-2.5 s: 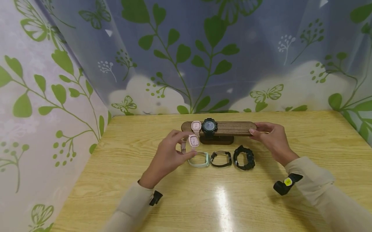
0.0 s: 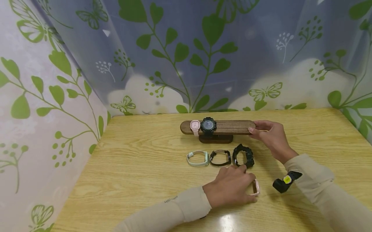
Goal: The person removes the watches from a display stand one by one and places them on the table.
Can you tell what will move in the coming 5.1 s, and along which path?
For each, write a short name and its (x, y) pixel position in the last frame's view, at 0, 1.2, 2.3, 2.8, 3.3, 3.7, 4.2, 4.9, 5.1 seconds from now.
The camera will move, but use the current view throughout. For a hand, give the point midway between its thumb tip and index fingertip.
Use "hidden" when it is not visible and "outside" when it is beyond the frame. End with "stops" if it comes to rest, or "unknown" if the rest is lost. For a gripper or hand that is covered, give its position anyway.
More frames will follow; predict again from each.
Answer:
pink square-faced watch: (195, 126) (195, 126) (195, 126) (195, 126) (195, 126) (193, 126) (187, 126) (180, 127) (177, 128)
left hand: (252, 188) (226, 153) (194, 127) (198, 127) (199, 128) (196, 128) (191, 128) (184, 128) (181, 129)

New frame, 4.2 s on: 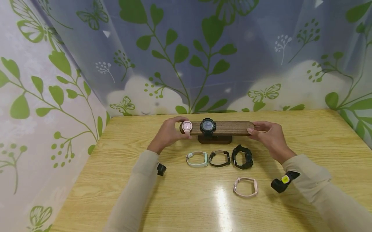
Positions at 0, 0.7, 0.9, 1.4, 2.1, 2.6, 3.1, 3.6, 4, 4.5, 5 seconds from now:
pink square-faced watch: (187, 127) (179, 128) (177, 128) (172, 133) (186, 145) (201, 155) (215, 167) (223, 175) (224, 181) stops
left hand: (190, 128) (183, 128) (181, 129) (177, 134) (189, 146) (201, 157) (212, 169) (218, 174) (218, 181) (219, 183) (219, 185)

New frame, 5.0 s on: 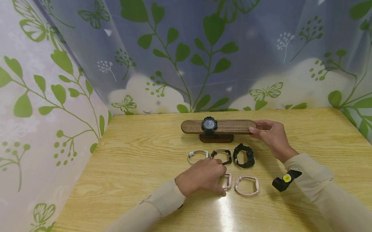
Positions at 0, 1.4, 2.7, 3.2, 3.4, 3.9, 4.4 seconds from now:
black round-faced sports watch: (209, 125) (209, 125) (205, 125) (195, 125) (192, 125) (182, 126) (174, 131)
left hand: (220, 184) (206, 128) (207, 127) (198, 127) (194, 127) (185, 127) (178, 132)

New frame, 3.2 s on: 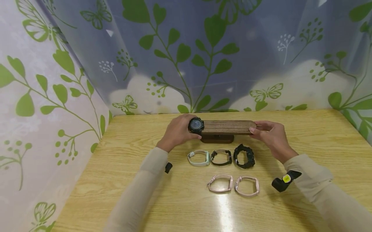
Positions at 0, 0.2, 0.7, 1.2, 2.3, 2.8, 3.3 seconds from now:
black round-faced sports watch: (196, 126) (192, 125) (182, 126) (175, 131) (190, 162) (196, 173) (198, 176)
left hand: (198, 127) (195, 127) (186, 127) (178, 132) (192, 160) (197, 170) (199, 173)

